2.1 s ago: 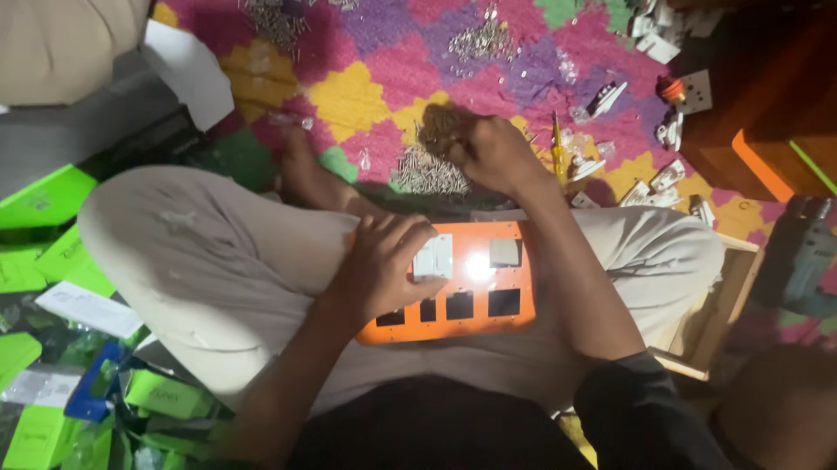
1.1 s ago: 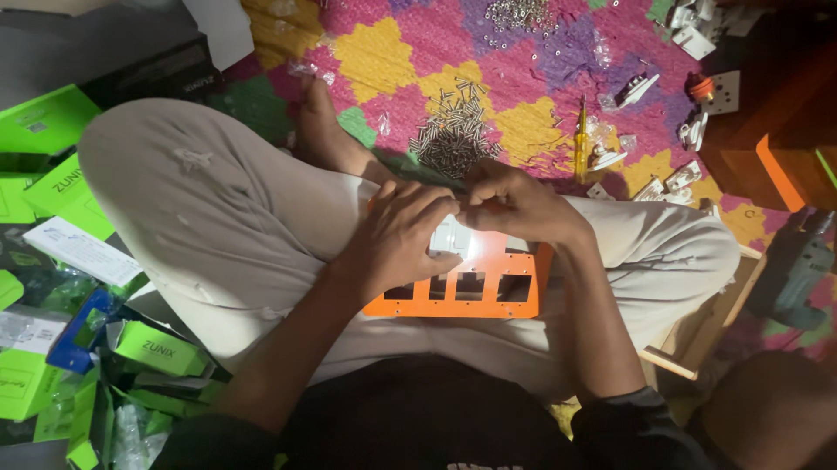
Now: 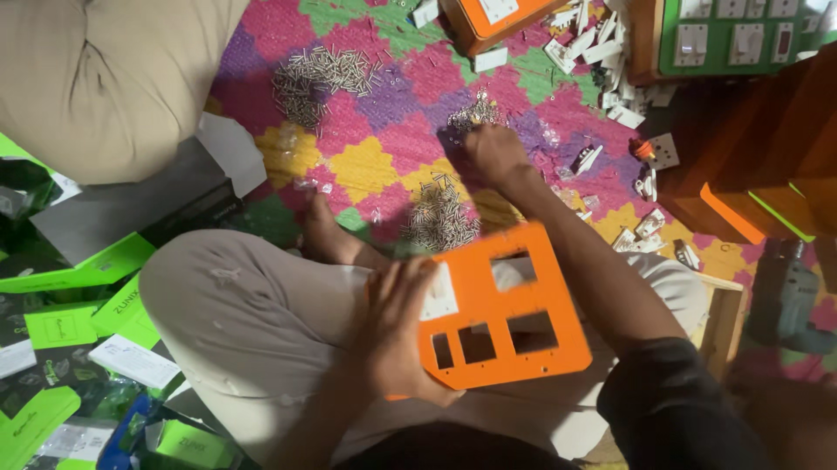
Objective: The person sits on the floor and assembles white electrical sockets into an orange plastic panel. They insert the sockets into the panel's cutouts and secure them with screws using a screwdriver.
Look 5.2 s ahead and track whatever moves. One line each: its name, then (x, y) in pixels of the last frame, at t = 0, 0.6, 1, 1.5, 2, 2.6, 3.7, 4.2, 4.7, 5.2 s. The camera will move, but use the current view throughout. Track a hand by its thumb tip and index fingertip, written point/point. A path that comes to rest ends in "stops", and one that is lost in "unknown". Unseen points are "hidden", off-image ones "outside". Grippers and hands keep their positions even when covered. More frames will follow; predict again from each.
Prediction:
orange plastic panel with cutouts: (481, 313) (378, 244) (387, 243) (383, 244) (383, 244) (384, 242) (376, 244) (362, 241) (405, 221) (448, 250)
left hand: (465, 374)/(436, 273) (387, 292)/(404, 232) (384, 298)/(399, 239) (386, 294)/(400, 236) (388, 288)/(402, 228) (394, 282)/(405, 222) (394, 265)/(402, 207) (381, 247)/(380, 189) (452, 302)/(367, 213) (465, 319)/(428, 232)
right hand: (465, 157)/(479, 150) (479, 191)/(474, 191) (440, 231)/(434, 240) (439, 244)/(435, 237) (455, 248)/(441, 237) (468, 248)/(444, 230) (503, 240)/(454, 204) (481, 211)/(452, 226) (437, 215)/(440, 211) (561, 226)/(565, 230)

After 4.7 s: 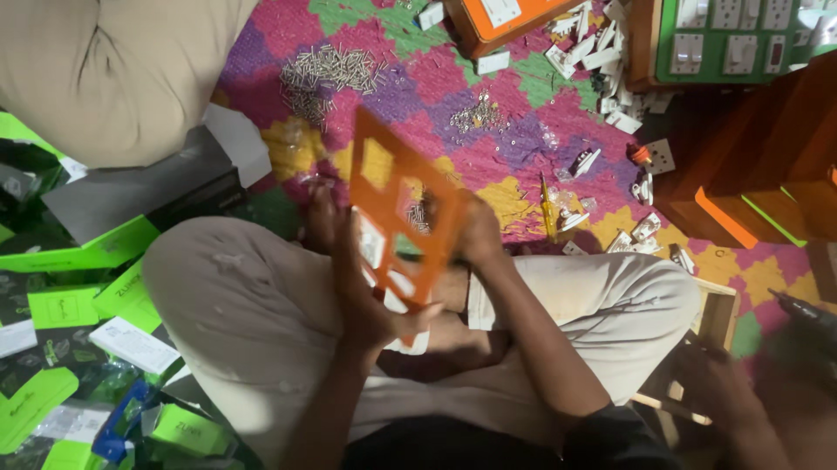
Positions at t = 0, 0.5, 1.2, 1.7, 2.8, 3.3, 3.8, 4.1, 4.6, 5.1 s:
orange plastic panel with cutouts: (403, 215) (444, 250) (439, 254) (441, 258) (438, 259) (363, 199) (444, 229) (454, 245) stops
left hand: (447, 296)/(365, 207) (460, 319)/(425, 231) (454, 321)/(431, 247) (453, 323)/(430, 232) (420, 276)/(388, 243) (337, 225)/(312, 208) (421, 253)/(384, 225) (430, 263)/(397, 228) stops
right hand: (434, 217)/(437, 213) (555, 229)/(560, 232) (435, 274)/(444, 261) (455, 263)/(458, 254) (623, 250)/(607, 272) (420, 312)/(406, 294) (549, 247)/(548, 243) (477, 271)/(474, 266) (453, 263)/(446, 266) (452, 260)/(449, 258)

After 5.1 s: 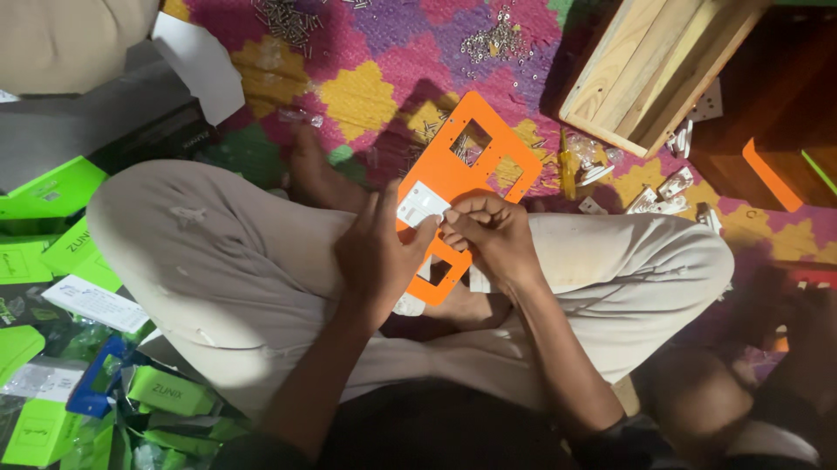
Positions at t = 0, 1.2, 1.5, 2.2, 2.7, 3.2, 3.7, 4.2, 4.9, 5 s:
left hand: (436, 220)/(399, 178) (433, 223)/(400, 190) (435, 226)/(402, 190) (433, 215)/(399, 180) (434, 218)/(407, 199) stops
right hand: (454, 214)/(450, 213) (448, 218)/(444, 221) (449, 220)/(448, 225) (449, 217)/(566, 144) (447, 220)/(544, 142) (448, 221)/(539, 137) (451, 216)/(540, 142) (450, 217)/(534, 142) (456, 224)/(547, 142) (457, 224)/(544, 146)

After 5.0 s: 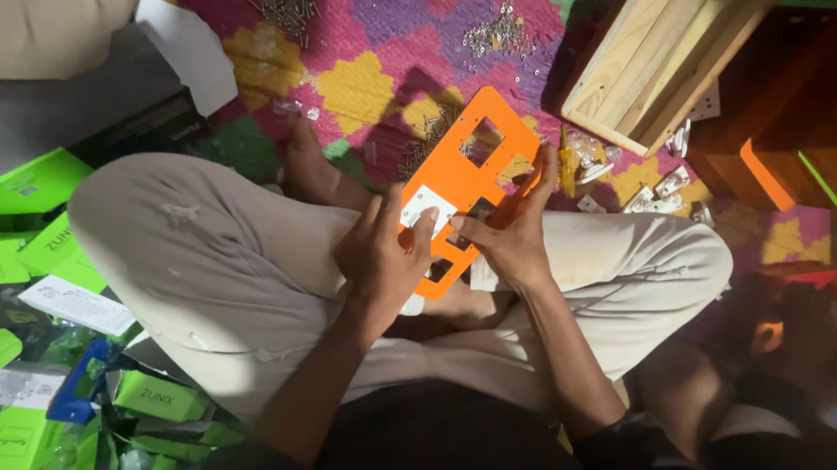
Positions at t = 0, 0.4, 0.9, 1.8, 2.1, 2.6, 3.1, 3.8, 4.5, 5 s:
orange plastic panel with cutouts: (459, 191) (461, 189) (460, 190) (463, 198) (381, 152) (378, 144) (397, 147) (401, 148) (414, 152) (412, 153)
left hand: (435, 212)/(410, 192) (435, 213)/(409, 190) (435, 216)/(410, 193) (485, 303)/(446, 205) (378, 227)/(376, 187) (345, 234)/(368, 193) (362, 227)/(385, 175) (358, 227)/(392, 181) (371, 241)/(401, 181) (370, 248)/(390, 186)
right hand: (456, 221)/(546, 142) (457, 218)/(545, 140) (452, 220)/(542, 135) (544, 200)/(595, 130) (498, 68)/(494, 56) (484, 96)/(487, 76) (457, 155)/(454, 144) (417, 173)/(417, 156) (420, 176)/(423, 169) (425, 180)/(425, 166)

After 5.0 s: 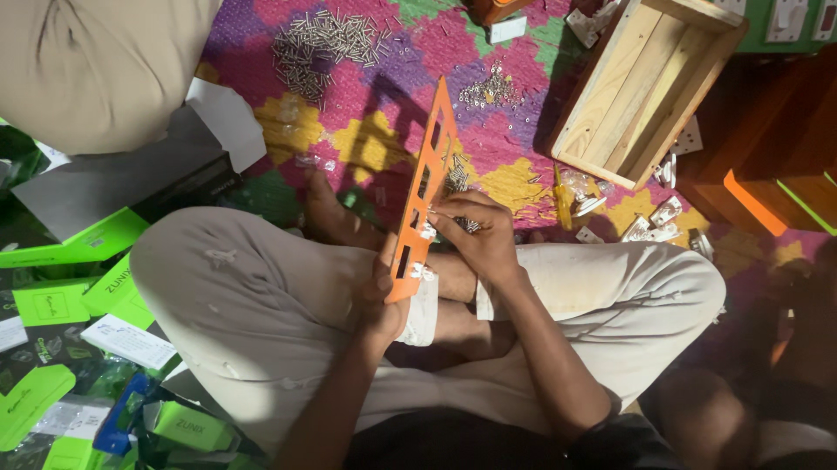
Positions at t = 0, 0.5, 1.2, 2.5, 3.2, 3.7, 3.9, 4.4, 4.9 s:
orange plastic panel with cutouts: (422, 196) (428, 197) (440, 199) (437, 219) (445, 201) (422, 202) (435, 204) (454, 213) (424, 318)
left hand: (386, 283)/(403, 226) (395, 283)/(417, 219) (404, 290)/(427, 222) (413, 297)/(424, 220) (410, 297)/(420, 225) (400, 268)/(400, 234) (399, 276)/(408, 232) (427, 308)/(414, 222) (360, 371)/(446, 342)
right hand: (434, 220)/(434, 207) (435, 219)/(436, 207) (451, 209)/(447, 213) (455, 207)/(444, 212) (450, 208)/(446, 213) (435, 213)/(440, 221) (442, 201)/(444, 218) (476, 185)/(465, 194) (541, 161)/(530, 161)

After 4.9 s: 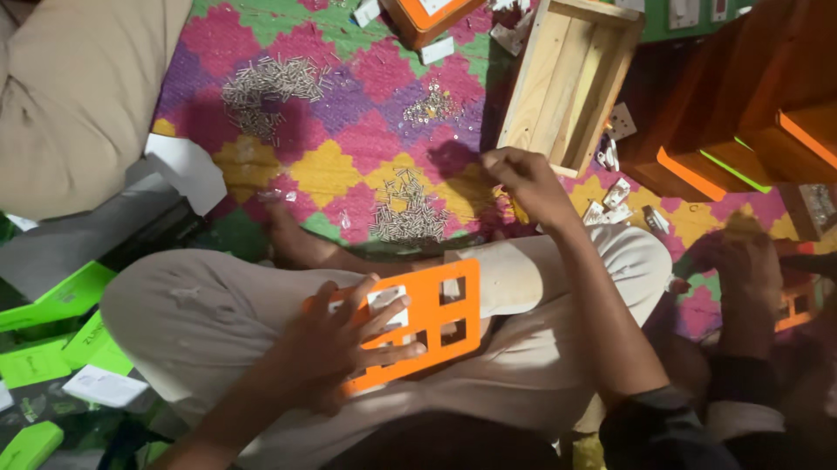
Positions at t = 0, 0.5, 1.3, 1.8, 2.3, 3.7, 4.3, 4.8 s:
orange plastic panel with cutouts: (399, 326) (410, 304) stops
white rectangular switch: hidden hidden hidden hidden hidden (450, 250) (463, 267) (456, 254)
left hand: (346, 387)/(422, 345) (392, 259)/(373, 218) (392, 258)/(381, 228) (395, 258)/(383, 230) (402, 257)/(390, 229) (434, 256)/(443, 233) (445, 278)/(451, 262) (451, 281)/(447, 274)
right hand: (491, 164)/(483, 166) (467, 75)/(481, 61) (470, 57)/(480, 49) (506, 12)/outside (496, 65)/(513, 46) (488, 205)/(475, 199) (502, 196)/(487, 193) (466, 239)/(465, 223)

